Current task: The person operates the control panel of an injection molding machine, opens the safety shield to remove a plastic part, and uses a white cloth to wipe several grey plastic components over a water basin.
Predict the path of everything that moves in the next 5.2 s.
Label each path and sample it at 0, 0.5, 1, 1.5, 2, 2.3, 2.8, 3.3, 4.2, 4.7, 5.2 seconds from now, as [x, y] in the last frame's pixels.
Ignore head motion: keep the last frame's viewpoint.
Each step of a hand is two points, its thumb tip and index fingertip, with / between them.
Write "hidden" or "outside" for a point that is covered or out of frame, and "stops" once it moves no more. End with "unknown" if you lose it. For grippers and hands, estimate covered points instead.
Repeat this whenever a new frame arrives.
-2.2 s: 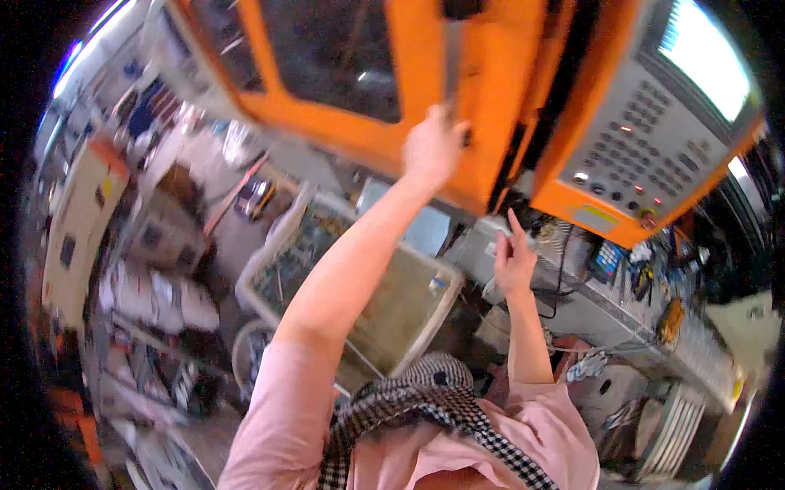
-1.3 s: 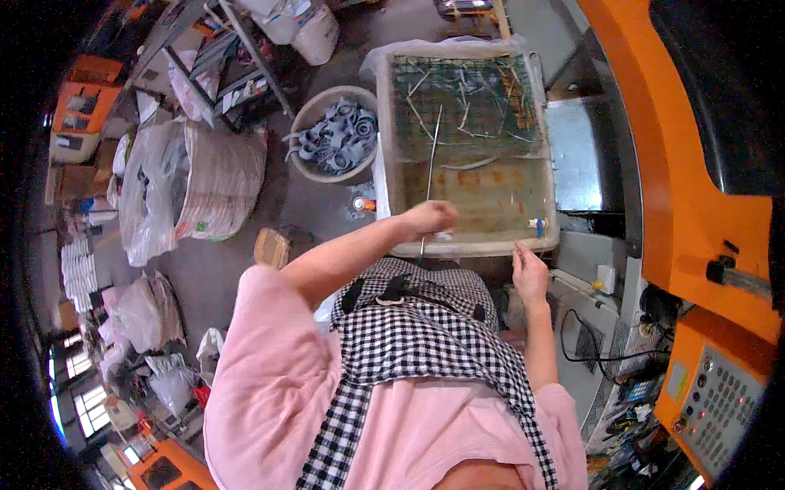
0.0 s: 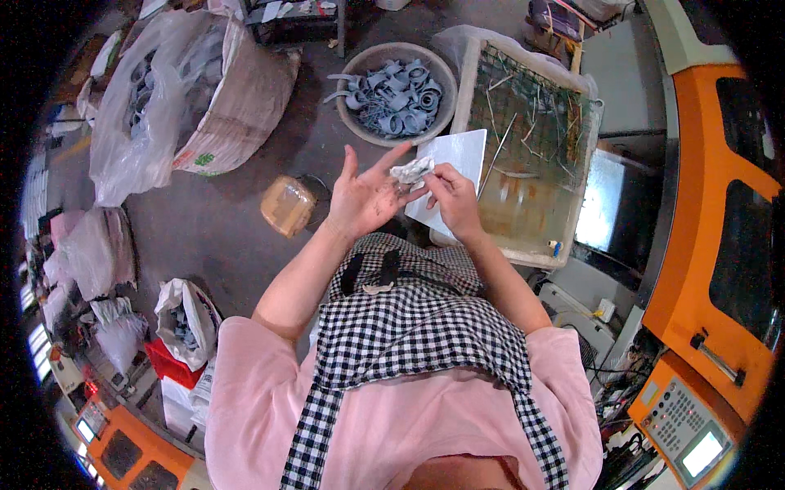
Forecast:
crumpled white cloth: [412, 173] [421, 206] [383, 224] [305, 151] [274, 139] [255, 109] [216, 162] [218, 103] [302, 61] [308, 70] [354, 74]
left hand: [348, 144]/[413, 145] [405, 214]/[407, 202] [372, 234]/[377, 228] [290, 161]/[295, 156] [256, 134]/[262, 126] [162, 133]/[204, 91] [141, 140]/[180, 84] [152, 106]/[207, 46] [290, 22]/[330, 22] [304, 68]/[310, 69] [352, 70]/[353, 72]
right hand: [427, 179]/[422, 180] [434, 202]/[429, 204] [394, 232]/[391, 208] [314, 155]/[317, 140] [280, 134]/[279, 131] [255, 114]/[260, 93] [224, 159]/[212, 154] [230, 100]/[220, 88] [307, 65]/[304, 56] [306, 73]/[315, 67] [378, 136]/[398, 132]

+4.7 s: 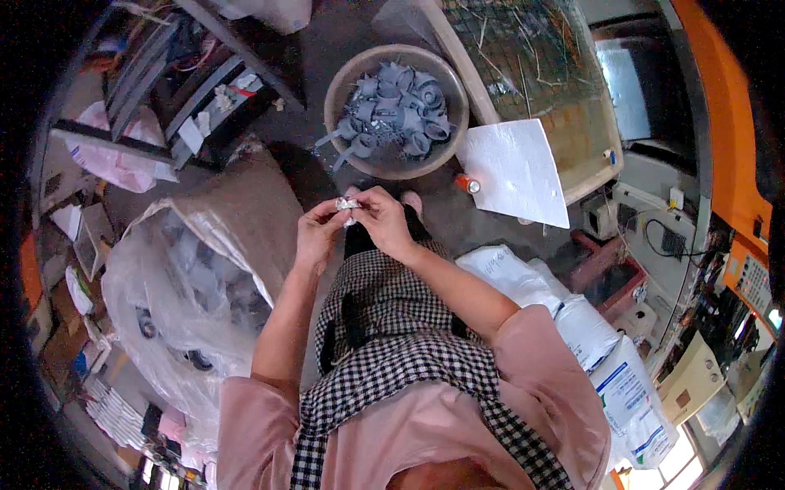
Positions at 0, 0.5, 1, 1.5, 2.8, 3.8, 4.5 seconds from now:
crumpled white cloth: [348, 206] [352, 132] [347, 121] [354, 128] [366, 135] [366, 136] [384, 145]
grey plastic part with curved handle: hidden [435, 127] [430, 132] [429, 126] [419, 136] [412, 132] [395, 147]
left hand: [344, 209]/[347, 201] [346, 131]/[348, 130] [342, 121]/[341, 117] [349, 129]/[349, 125] [366, 134]/[365, 133] [368, 135]/[369, 133] [386, 146]/[381, 144]
right hand: [352, 212]/[352, 195] [408, 160]/[423, 144] [428, 141]/[441, 135] [448, 141]/[441, 132] [440, 140]/[429, 130] [421, 131]/[433, 110] [397, 147]/[402, 129]

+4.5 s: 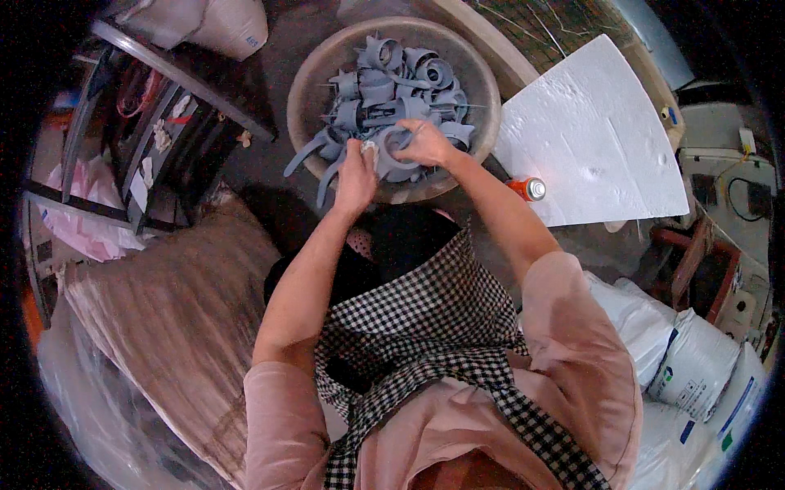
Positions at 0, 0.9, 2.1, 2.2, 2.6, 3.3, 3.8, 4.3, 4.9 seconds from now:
crumpled white cloth: [369, 149] [363, 171] [335, 115] [339, 115] [349, 117] [401, 144] [324, 101] [353, 104] [356, 103]
grey plastic part with curved handle: [392, 153] [383, 171] stops
grey plastic part with curved handle: [455, 135] [439, 138] [377, 104] [379, 106] [366, 105] [363, 95] [420, 83] [433, 93] [430, 95]
left hand: [371, 150]/[363, 150] [362, 172]/[355, 166] [329, 106]/[349, 99] [331, 105]/[352, 97] [347, 112]/[364, 103] [403, 137]/[406, 135] [320, 98]/[325, 94] [343, 101]/[352, 94] [344, 99]/[348, 94]
right hand: [395, 154]/[397, 124] [454, 142]/[456, 127] [416, 101]/[414, 78] [413, 105]/[415, 80] [398, 106]/[390, 64] [394, 96]/[380, 78] [425, 100]/[444, 67] [431, 103]/[437, 98] [437, 100]/[445, 86]

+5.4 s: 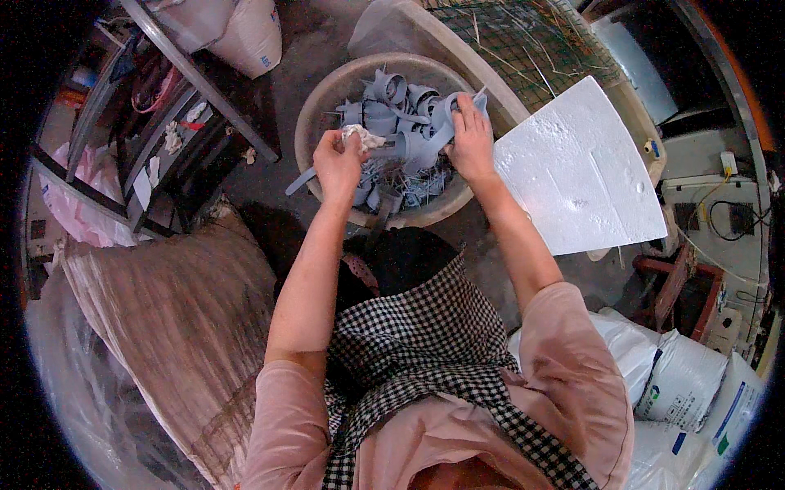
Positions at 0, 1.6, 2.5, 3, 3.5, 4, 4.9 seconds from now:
crumpled white cloth: [361, 138] [384, 128] [376, 131] [347, 136] [334, 139] [337, 146] [348, 163]
grey plastic part with curved handle: [439, 132] [426, 123] [425, 129] [425, 183] [415, 196] stops
grey plastic part with curved handle: hidden hidden hidden [411, 142] [400, 137] [426, 106] [407, 99]
left hand: [355, 134]/[354, 135] [370, 123]/[366, 114] [367, 124]/[370, 118] [330, 125]/[336, 125] [316, 130]/[325, 128] [326, 131]/[335, 132] [345, 120]/[357, 136]
right hand: [449, 142]/[454, 112] [422, 129]/[445, 117] [426, 129]/[447, 119] [429, 206]/[421, 194] [402, 155]/[425, 144] [452, 129]/[463, 105] [429, 89]/[421, 70]

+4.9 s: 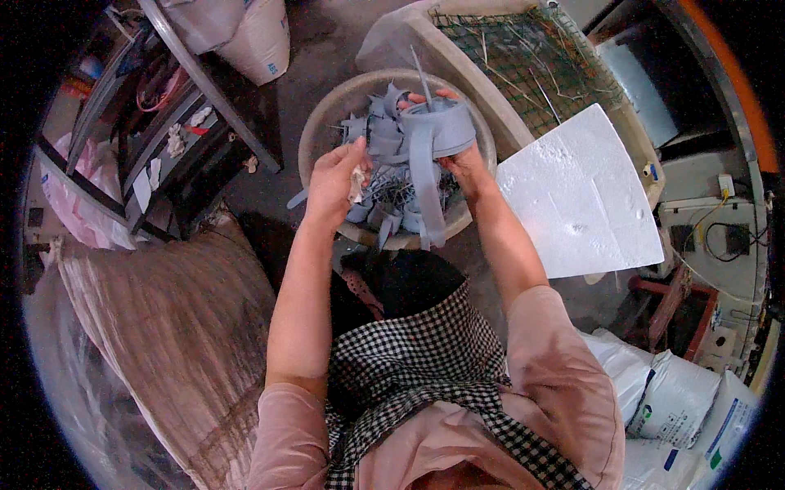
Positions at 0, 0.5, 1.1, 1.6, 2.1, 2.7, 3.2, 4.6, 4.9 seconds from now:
crumpled white cloth: [358, 183] [357, 186] [343, 154] [343, 166] [342, 178] [301, 239] [228, 380] [321, 175] hidden
grey plastic part with curved handle: [438, 132] [387, 157] [357, 140] [368, 134] [343, 136] [251, 304] hidden hidden hidden
grey plastic part with curved handle: hidden hidden hidden hidden hidden hidden hidden [435, 144] [415, 136]
left hand: [358, 139]/[368, 156] [363, 137]/[379, 158] [362, 138]/[351, 143] [386, 146]/[363, 150] [325, 127]/[342, 145] [244, 188]/[300, 185] [157, 358]/[205, 324] [303, 131]/[329, 140] [387, 145]/[381, 152]
right hand: [444, 113]/[437, 93] [406, 111]/[392, 91] [415, 166]/[397, 136] [418, 160]/[399, 148] [469, 134]/[471, 111] [506, 177]/[442, 161] [410, 178]/[362, 193] [448, 164]/[446, 150] [438, 161]/[430, 143]

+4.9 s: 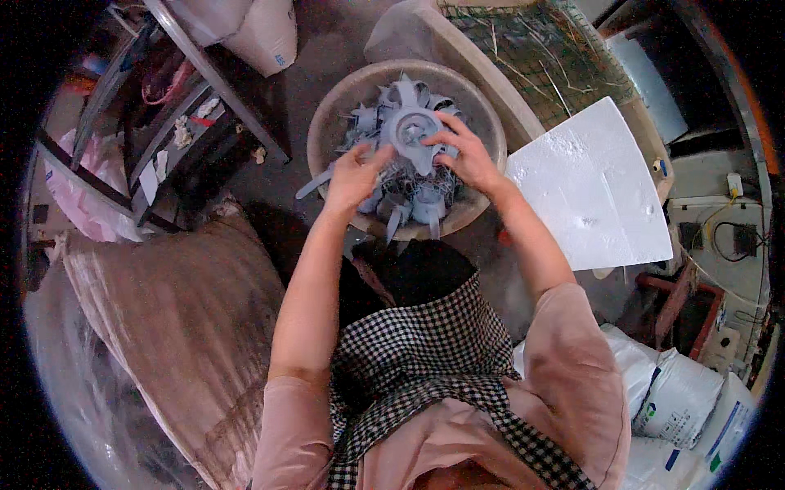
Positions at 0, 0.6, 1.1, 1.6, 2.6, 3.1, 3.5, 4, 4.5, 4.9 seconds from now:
crumpled white cloth: hidden hidden hidden hidden hidden hidden hidden hidden [375, 187] [414, 182]
grey plastic part with curved handle: [413, 136] [411, 124] [400, 126] [384, 122] hidden hidden hidden hidden hidden hidden
left hand: [385, 146]/[379, 152] [414, 169]/[381, 136] [406, 166]/[372, 134] [390, 155]/[370, 148] outside [277, 370]/[272, 364] [290, 339]/[288, 335] [389, 189]/[387, 195] [375, 156]/[383, 161] [413, 152]/[420, 155]
right hand: [437, 160]/[428, 142] [427, 142]/[424, 112] [419, 143]/[418, 98] [428, 120]/[420, 96] [346, 163]/[345, 149] [438, 197]/[440, 179] [466, 212]/[469, 200] [484, 248]/[486, 236] [480, 255]/[482, 245] [444, 194]/[447, 187]

